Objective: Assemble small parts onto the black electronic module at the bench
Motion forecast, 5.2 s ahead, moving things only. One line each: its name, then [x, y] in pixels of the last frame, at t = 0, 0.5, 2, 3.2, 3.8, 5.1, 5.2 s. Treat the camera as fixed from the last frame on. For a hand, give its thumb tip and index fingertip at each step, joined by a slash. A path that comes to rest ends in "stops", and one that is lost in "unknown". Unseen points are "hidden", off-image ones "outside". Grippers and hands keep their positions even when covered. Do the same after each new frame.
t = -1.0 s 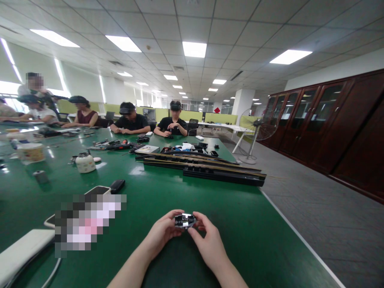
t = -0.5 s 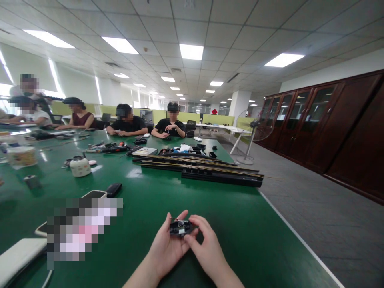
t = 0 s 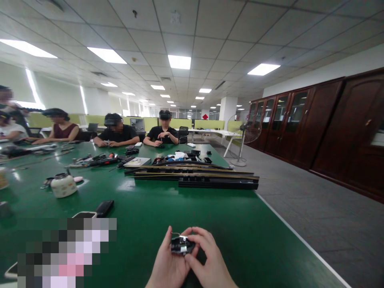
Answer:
small gray metal part: [183, 244] [187, 249] [203, 229] [206, 229] [196, 239] [182, 243] [182, 244]
right hand: [193, 258]/[186, 240] [192, 260]/[186, 249] [202, 232]/[206, 225] [208, 228]/[208, 226] [193, 245]/[193, 236] [191, 257]/[190, 233] [191, 257]/[190, 234]

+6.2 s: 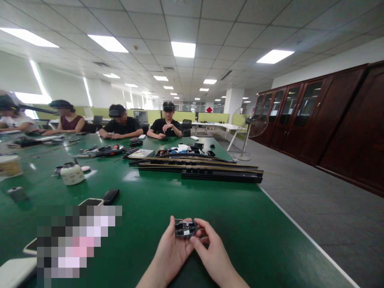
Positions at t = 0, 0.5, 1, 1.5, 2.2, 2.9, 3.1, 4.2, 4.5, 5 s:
small gray metal part: [187, 228] [188, 226] [187, 225] [188, 225] [188, 225] [190, 227] [190, 229] [197, 226] [202, 222] [205, 219]
left hand: [179, 217]/[190, 221] [181, 219]/[192, 217] [181, 221]/[194, 216] [181, 220]/[192, 213] [181, 220]/[192, 216] [182, 219]/[192, 219] [182, 219]/[193, 221] [182, 219]/[191, 221] stops
right hand: [194, 238]/[193, 221] [196, 236]/[195, 218] [195, 236]/[194, 217] [195, 235]/[195, 217] [195, 235]/[195, 217] [196, 239]/[192, 222] [195, 241]/[190, 229] [199, 231]/[199, 224] [201, 227]/[202, 220] [204, 223]/[206, 217]

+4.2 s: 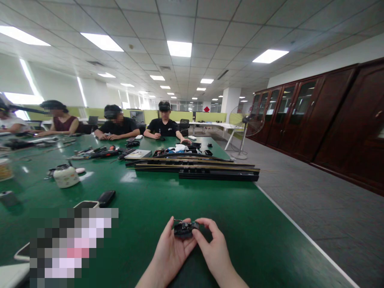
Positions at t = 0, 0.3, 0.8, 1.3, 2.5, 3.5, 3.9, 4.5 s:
small gray metal part: [195, 226] [199, 222] [202, 218] [204, 216] [203, 216] [189, 233] [187, 233] [183, 230]
right hand: [196, 230]/[197, 223] [199, 226]/[200, 220] [201, 222]/[203, 216] [203, 221]/[205, 215] [202, 220]/[203, 216] [192, 243]/[186, 234] [194, 244]/[186, 230] [191, 243]/[189, 223]

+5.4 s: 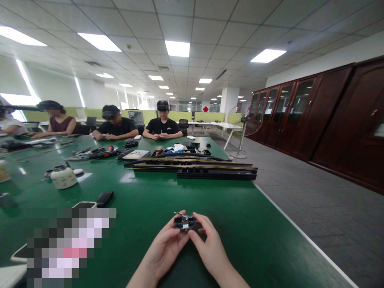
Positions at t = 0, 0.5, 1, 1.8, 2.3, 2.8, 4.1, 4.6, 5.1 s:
black electronic module: [185, 223] [185, 223] [185, 222] [183, 225] [183, 229] stops
small gray metal part: [185, 222] [186, 222] [185, 221] [184, 224] [185, 227] [185, 230] [198, 221] [200, 216] [203, 214]
left hand: [181, 230]/[184, 212] [180, 230]/[183, 211] [177, 221]/[186, 212] [173, 217]/[189, 214] stops
right hand: [192, 232]/[191, 215] [192, 232]/[191, 214] [193, 231]/[192, 214] [193, 234]/[190, 215] [191, 241]/[187, 222] [191, 242]/[183, 231] [197, 225]/[197, 219] [200, 221]/[200, 213] [203, 218]/[203, 210]

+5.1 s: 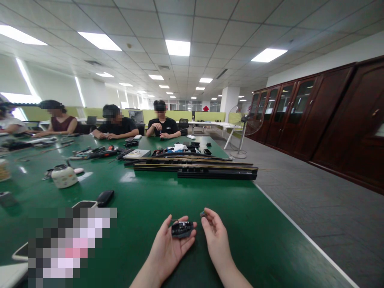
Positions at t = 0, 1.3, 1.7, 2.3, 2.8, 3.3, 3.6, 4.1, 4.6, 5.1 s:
small gray metal part: [203, 214] [205, 213] [203, 214] [195, 222] [184, 232] [186, 232] [186, 230] [182, 233] [183, 229] [183, 234]
left hand: [176, 216]/[186, 217] [176, 216]/[186, 217] [177, 217]/[188, 217] [177, 216]/[184, 220] [177, 219]/[182, 223] [185, 224]/[186, 224] [188, 223]/[187, 222] [174, 225]/[174, 218] [178, 234]/[181, 221] [178, 242]/[181, 226]
right hand: [203, 218]/[204, 210] [208, 214]/[206, 210] [204, 215]/[205, 212] [195, 228]/[194, 218] [188, 243]/[180, 234] [189, 243]/[181, 232] [190, 239]/[185, 222] [188, 245]/[184, 225] [189, 239]/[185, 222] [186, 245]/[182, 232]

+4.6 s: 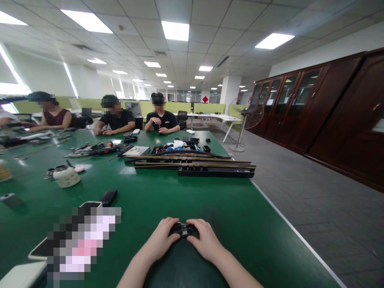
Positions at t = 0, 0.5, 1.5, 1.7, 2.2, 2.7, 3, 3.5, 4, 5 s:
small gray metal part: [184, 230] [185, 235] [186, 233] [188, 231] [198, 220] [204, 215] [204, 214] [203, 215] [199, 217] [184, 233]
left hand: [180, 235]/[182, 222] [180, 242]/[182, 227] stops
right hand: [190, 238]/[186, 223] [187, 244]/[184, 232] [187, 241]/[184, 233] [190, 235]/[188, 227] [197, 224]/[198, 219] [203, 218]/[205, 215] [204, 216]/[206, 212] [203, 216]/[206, 213] [199, 221]/[200, 216] [185, 242]/[181, 234]

